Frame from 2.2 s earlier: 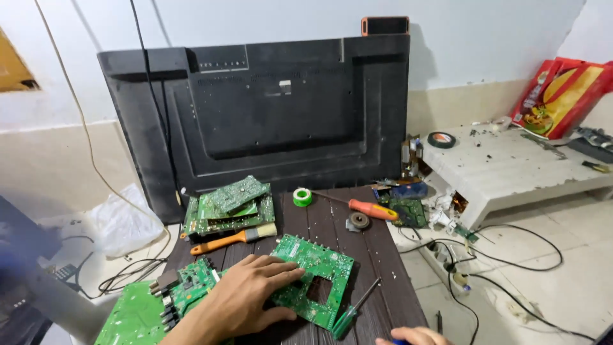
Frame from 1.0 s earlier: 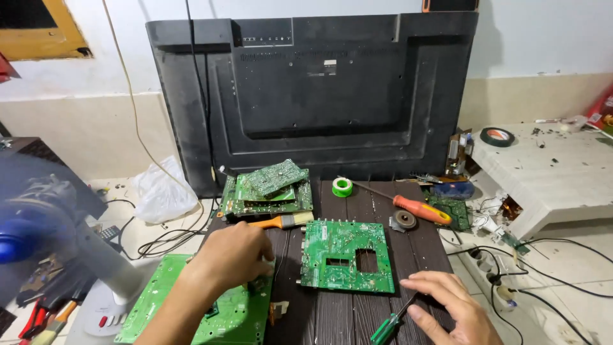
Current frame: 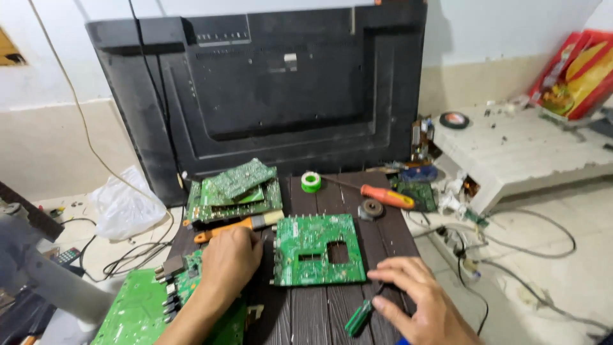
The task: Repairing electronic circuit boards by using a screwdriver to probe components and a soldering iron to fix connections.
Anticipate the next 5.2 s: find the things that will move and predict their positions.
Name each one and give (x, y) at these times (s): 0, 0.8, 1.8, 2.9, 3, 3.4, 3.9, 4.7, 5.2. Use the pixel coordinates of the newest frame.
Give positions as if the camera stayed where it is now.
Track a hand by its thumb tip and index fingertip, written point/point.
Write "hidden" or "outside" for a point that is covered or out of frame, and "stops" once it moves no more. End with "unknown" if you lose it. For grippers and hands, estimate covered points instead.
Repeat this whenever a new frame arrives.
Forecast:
orange-handled soldering iron: hidden hidden hidden (448, 317) (448, 317) (443, 330) (479, 307) (403, 226) (373, 246)
short piece of thin wire: hidden (330, 252) (315, 251) hidden hidden hidden (319, 252) hidden hidden
left hand: (254, 243)/(250, 248) (317, 252)/(315, 252) (303, 251)/(307, 253) (304, 247)/(299, 250) (301, 247)/(298, 249) (299, 241)/(296, 244) (312, 252)/(304, 254) (314, 260)/(302, 261) (316, 263)/(301, 264)
right hand: (377, 297)/(369, 274) (344, 264)/(338, 247) (395, 334)/(382, 320) (482, 265)/(480, 277) (482, 307)/(477, 313) (450, 336)/(437, 327) (475, 302)/(471, 304) (441, 208)/(432, 215) (409, 234)/(403, 246)

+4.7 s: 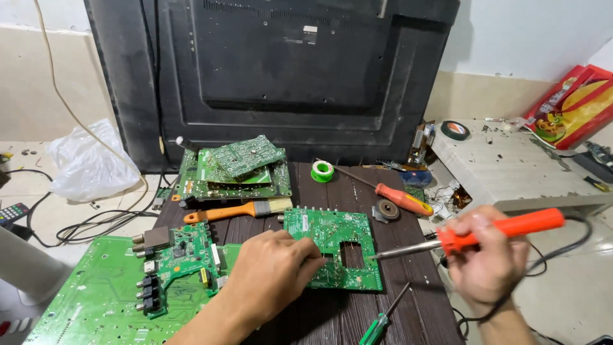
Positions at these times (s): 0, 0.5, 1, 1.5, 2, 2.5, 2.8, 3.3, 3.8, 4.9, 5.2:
orange-handled soldering iron: (450, 241) (414, 260) (407, 259) (406, 259) (405, 260) (405, 260) (403, 261) (401, 259) (403, 260) (405, 260) (408, 259)
left hand: (325, 262)/(311, 261) (328, 266)/(308, 264) (325, 265)/(307, 266) (325, 264)/(307, 263) (325, 263)/(306, 264) (324, 262)/(302, 266) (323, 264)/(303, 268) (327, 269)/(307, 268) (328, 269)/(309, 268) (303, 263)/(310, 264) (296, 257)/(318, 248)
right hand: (481, 223)/(469, 229) (444, 247)/(432, 259) (436, 243)/(426, 257) (437, 243)/(426, 256) stops

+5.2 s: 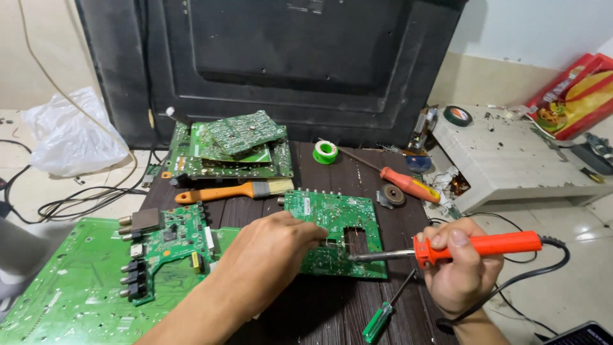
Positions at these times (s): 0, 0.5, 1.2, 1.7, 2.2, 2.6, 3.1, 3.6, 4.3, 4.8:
orange-handled soldering iron: (426, 251) (424, 253) (424, 253) (424, 253) (425, 253) (425, 253) (431, 254) (433, 270) stops
left hand: (299, 244)/(322, 234) (313, 250)/(317, 245) (314, 253)/(314, 249) (321, 254)/(315, 251) (322, 255)/(317, 252) (320, 254)/(318, 251) (322, 253)/(314, 251) (306, 252)/(306, 253) stops
right hand: (456, 235)/(440, 247) (452, 236)/(437, 248) (453, 237)/(438, 249) (454, 237)/(439, 250) (454, 237)/(440, 249) (455, 237)/(441, 249) (461, 240)/(453, 246) (466, 272)/(463, 266) (464, 275)/(461, 267) (461, 277)/(461, 269)

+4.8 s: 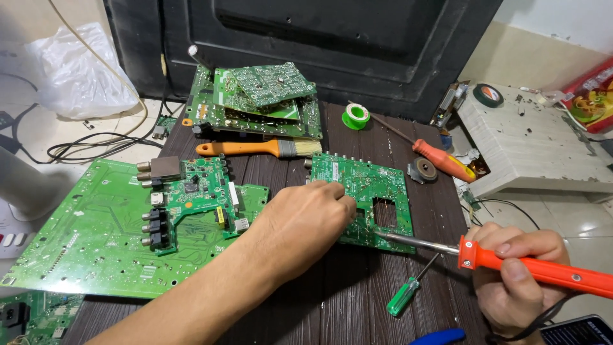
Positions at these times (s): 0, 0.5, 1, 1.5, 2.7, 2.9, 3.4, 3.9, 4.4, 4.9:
green circuit board with rectangular cutouts: (362, 201) (362, 201) (362, 201) (362, 201) (362, 201) (362, 201) (374, 196) (393, 204) (395, 241) (415, 234)
orange-handled soldering iron: (470, 254) (472, 257) (470, 260) (473, 260) (516, 163) (496, 176) (499, 156) (457, 180) (519, 235) (523, 280)
left hand: (329, 217)/(330, 219) (329, 217)/(329, 219) (329, 216)/(330, 217) (329, 216)/(329, 217) (315, 172)/(301, 176) (328, 189)/(317, 191) (340, 198)/(327, 199) (341, 179)/(323, 188) (345, 182)/(326, 187) (345, 194)/(344, 193)
right hand: (509, 261)/(507, 253) (512, 268)/(511, 256) (511, 275)/(509, 263) (512, 276)/(511, 265) (529, 190)/(526, 185) (503, 205)/(502, 195) (500, 182)/(504, 175) (447, 211)/(442, 197) (512, 284)/(501, 264) (554, 312)/(538, 294)

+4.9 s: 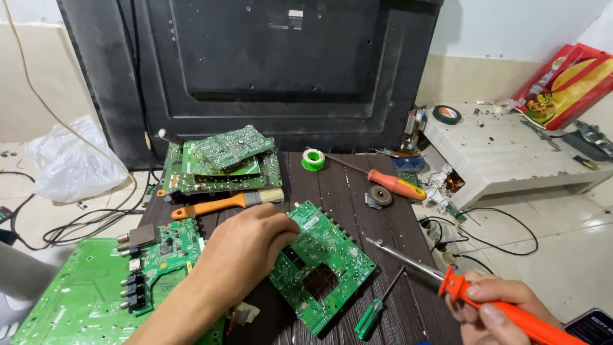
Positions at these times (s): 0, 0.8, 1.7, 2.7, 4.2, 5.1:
orange-handled soldering iron: (454, 286) (441, 304) stops
left hand: (295, 235)/(297, 233) (320, 264)/(305, 263) (327, 272)/(310, 271) (332, 273)/(315, 273) (333, 268)/(316, 273) (334, 268)/(317, 274)
right hand: (482, 310)/(467, 296) (467, 318)/(449, 314) (471, 314)/(450, 311) (469, 314)/(450, 310) (470, 318)/(447, 311) (470, 319)/(446, 313)

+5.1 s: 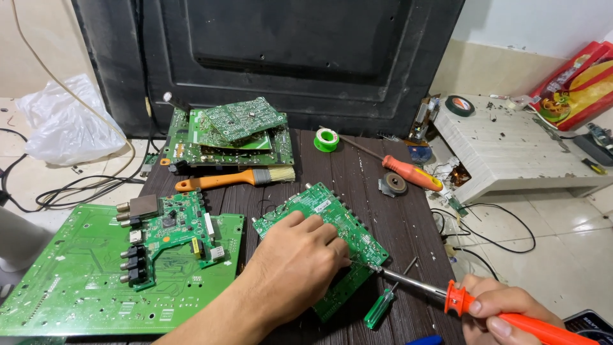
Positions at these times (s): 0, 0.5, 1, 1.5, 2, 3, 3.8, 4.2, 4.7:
orange-handled soldering iron: (459, 299) (457, 298) (457, 298) (457, 301) (458, 300) (458, 298) (482, 296) (488, 297) (473, 300)
left hand: (348, 256)/(329, 261) (349, 256)/(329, 261) (351, 258)/(330, 262) (349, 255)/(331, 264) (334, 255)/(330, 266) (348, 257)/(327, 257) (327, 233)/(324, 232) (335, 245)/(333, 240) (341, 252)/(339, 250)
right hand: (493, 320)/(469, 311) (490, 318)/(470, 312) (489, 317)/(471, 311) (492, 327)/(472, 317) (492, 323)/(474, 312) (495, 320)/(476, 315) (520, 324)/(493, 308) (526, 326)/(494, 312) (510, 329)/(483, 312)

